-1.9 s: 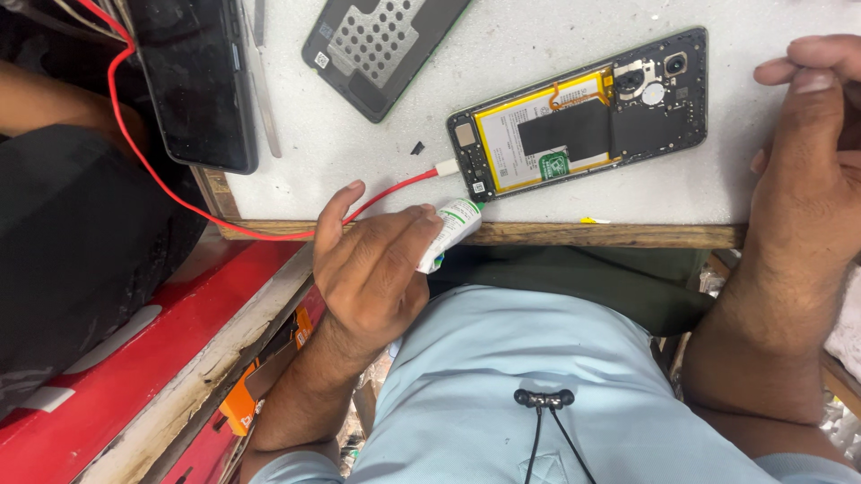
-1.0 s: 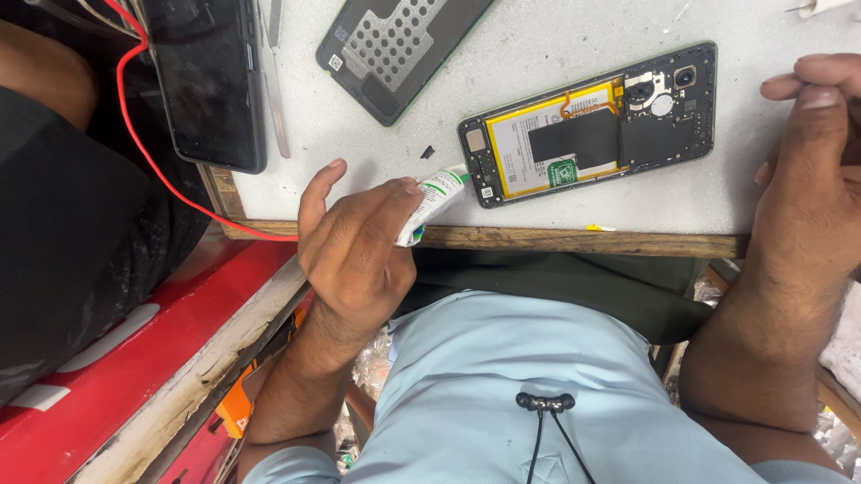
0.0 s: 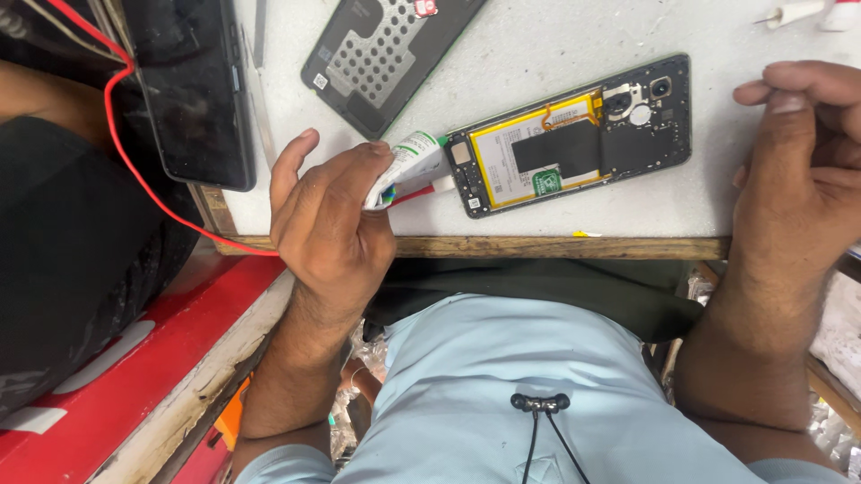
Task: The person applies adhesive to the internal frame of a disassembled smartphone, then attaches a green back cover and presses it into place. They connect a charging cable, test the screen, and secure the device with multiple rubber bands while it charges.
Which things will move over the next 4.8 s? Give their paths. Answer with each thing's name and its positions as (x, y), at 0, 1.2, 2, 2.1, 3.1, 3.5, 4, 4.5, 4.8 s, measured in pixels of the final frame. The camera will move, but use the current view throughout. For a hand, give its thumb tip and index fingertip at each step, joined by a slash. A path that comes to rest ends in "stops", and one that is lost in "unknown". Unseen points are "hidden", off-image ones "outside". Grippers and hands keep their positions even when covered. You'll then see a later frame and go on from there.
white and green glue tube: (408, 164) (484, 121) (575, 88) (583, 83) (649, 55) (667, 97) outside hidden hidden
SIM tray with red SIM card: (424, 7) (424, 7) (424, 7) (424, 7) (424, 7) (424, 7) (424, 7) (424, 7) outside
left hand: (349, 192)/(379, 148) (416, 141)/(458, 106) (495, 100)/(558, 67) (499, 99)/(567, 61) (568, 61)/(644, 30) (590, 88)/(652, 65) outside outside (438, 20)/outside
right hand: (792, 101)/(774, 92) (776, 84)/(764, 76) (774, 90)/(762, 81) (781, 83)/(768, 74) (770, 89)/(761, 77) (782, 87)/(796, 59) (773, 84)/(775, 63) (788, 81)/(781, 64) (789, 70)/(785, 54)

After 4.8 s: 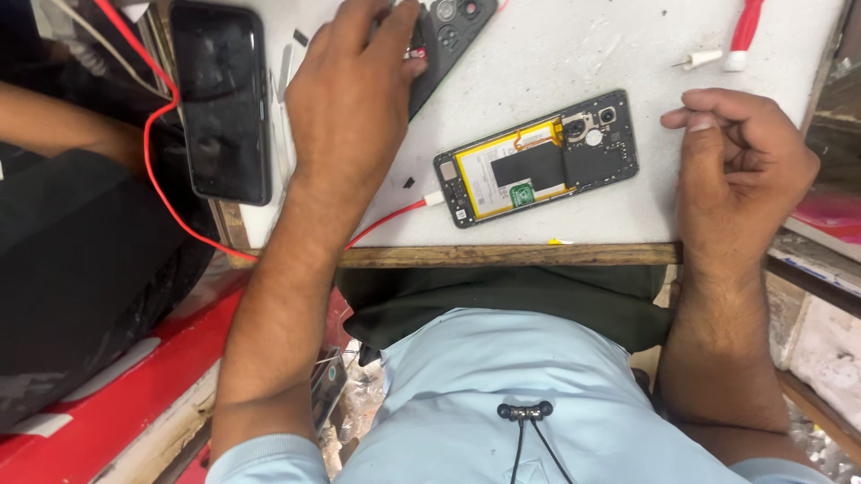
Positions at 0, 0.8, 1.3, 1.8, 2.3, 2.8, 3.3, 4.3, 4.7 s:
SIM tray with red SIM card: (414, 48) (530, 81) (540, 65) stops
green phone back cover: (428, 51) (428, 51) (407, 63) (315, 134) (457, 392) (224, 206) (539, 320) (589, 423) (606, 377)
left hand: (418, 71)/(405, 20) (517, 71)/(515, 51) (412, 128)/(363, 16) (319, 182)/(311, 154) (359, 313)/(445, 258) (234, 292)/(340, 168) (467, 344)/(545, 282) (422, 446)/(515, 434) (463, 390)/(553, 358)
right hand: (699, 108)/(694, 96) (689, 110)/(680, 97) (689, 116)/(682, 98) (712, 119)/(702, 108) (650, 238)/(644, 197) (390, 451)/(334, 392) (755, 318)/outside (632, 468)/(589, 440) (655, 370)/(616, 338)

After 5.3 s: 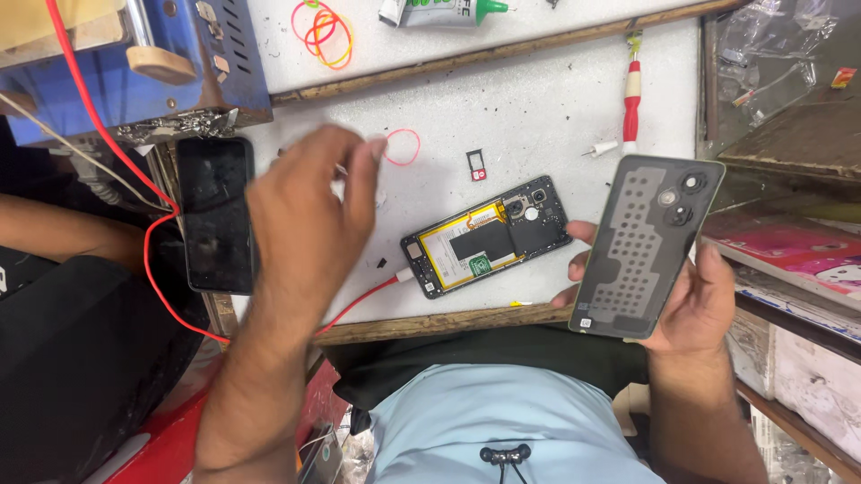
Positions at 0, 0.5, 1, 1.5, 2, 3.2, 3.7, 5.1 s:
green phone back cover: (646, 247) (637, 255) (621, 256) (564, 302) (497, 341) (466, 341) (466, 347) (480, 330)
floral cloth rag: hidden hidden hidden (219, 396) (480, 301) hidden hidden (481, 333)
right hand: (713, 246)/(621, 204) (696, 237)/(599, 211) (686, 244)/(584, 213) (619, 292)/(527, 252) (543, 327)/(481, 290) (479, 419)/(470, 340) (478, 422)/(465, 342) (522, 387)/(512, 326)

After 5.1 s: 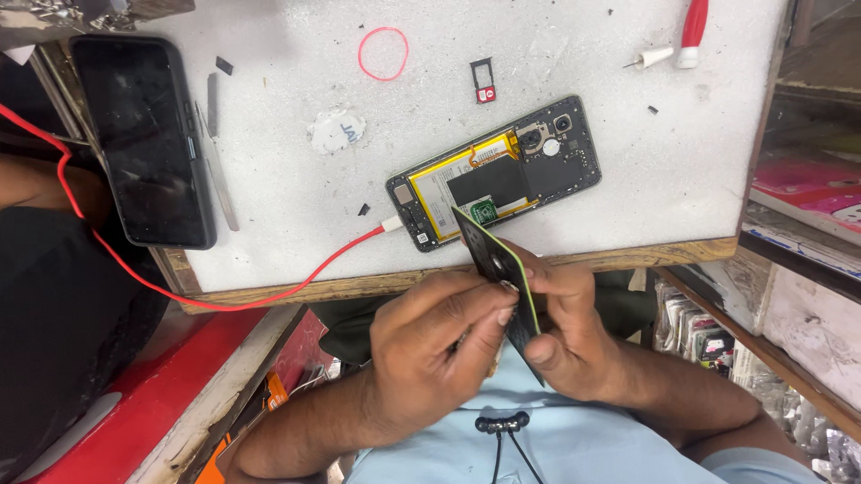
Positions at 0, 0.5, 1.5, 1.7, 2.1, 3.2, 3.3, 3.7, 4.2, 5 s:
green phone back cover: (503, 285) (523, 304) (577, 269) (542, 283) (511, 410) (366, 75) stops
floral cloth rag: (506, 289) (518, 271) (250, 111) (235, 187) (235, 187) (235, 187) (235, 187) (223, 217) (351, 253) (384, 228)
opened smartphone with yellow-edged battery: (494, 173) (494, 173) (494, 173) (494, 173) (494, 173) (494, 173) (494, 173) (501, 172) (502, 208) (504, 197)
left hand: (508, 307)/(508, 286) (509, 297)/(518, 273) (271, 146)/(256, 117) (411, 294)/(400, 242) (451, 460)/(516, 353) (324, 122)/(279, 36) (286, 146)/(226, 77) (219, 214)/(192, 206) (361, 264)/(355, 229) (394, 243)/(398, 206)
right hand: (542, 348)/(532, 277) (573, 313)/(538, 271) (629, 262)/(561, 191) (584, 296)/(512, 239) (542, 408)/(514, 407) (593, 217)/(601, 209) (549, 245)/(541, 221) (473, 244)/(410, 187) (504, 273)/(506, 220) (494, 271)/(507, 231)

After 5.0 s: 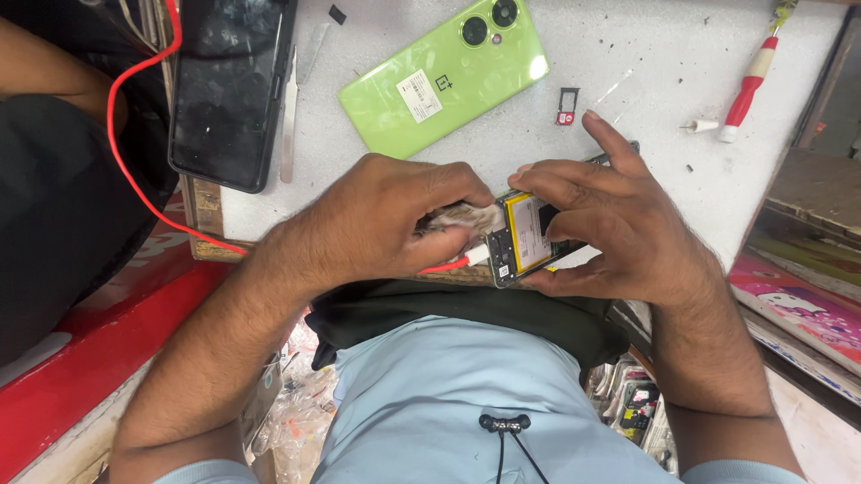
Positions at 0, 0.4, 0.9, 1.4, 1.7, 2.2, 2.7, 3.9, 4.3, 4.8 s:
green phone back cover: (444, 78) (444, 78) (444, 78) (444, 78) (462, 73) (441, 109) (535, 215) (550, 199) (550, 199) (544, 269)
floral cloth rag: (464, 219) (452, 216) (409, 192) (253, 102) (230, 105) stops
opened smartphone with yellow-edged battery: (565, 215) (564, 214) (557, 205) (550, 198) stops
left hand: (466, 235)/(479, 202) (467, 230)/(477, 198) (419, 204)/(407, 165) (299, 128)/(266, 79) (438, 159)/(441, 59) (448, 192)/(447, 112) (520, 298)/(500, 248) (540, 254)/(560, 209) (545, 248)/(565, 200) (548, 285)/(557, 275)
right hand: (537, 283)/(564, 247) (535, 284)/(563, 245) (527, 263)/(532, 223) (562, 250)/(566, 209) (715, 227)/(723, 226) (731, 251)/(723, 235) (538, 342)/(473, 309) (678, 213)/(691, 177) (651, 209)/(664, 183) (665, 253)/(668, 231)

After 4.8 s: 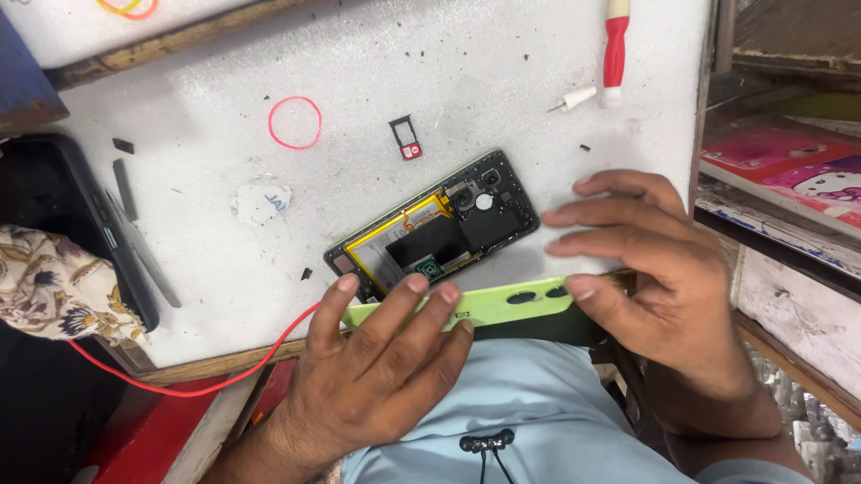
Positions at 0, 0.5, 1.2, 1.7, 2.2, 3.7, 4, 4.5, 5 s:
green phone back cover: (464, 307) (466, 331) (464, 300) (461, 234) stops
left hand: (454, 341)/(458, 329) (459, 366)/(461, 355) (442, 337)/(450, 313) (457, 296)/(448, 250) (453, 295)/(444, 246) (438, 281)/(445, 247) (445, 304)/(438, 253) (417, 319)/(394, 267) (434, 306)/(388, 270)
right hand: (563, 278)/(564, 247) (573, 301)/(571, 295) (803, 185)/(779, 178) (546, 225)/(556, 187) (531, 232)/(541, 190) (509, 263)/(486, 173) (518, 259)/(482, 175) (512, 267)/(471, 182) (504, 273)/(474, 187)

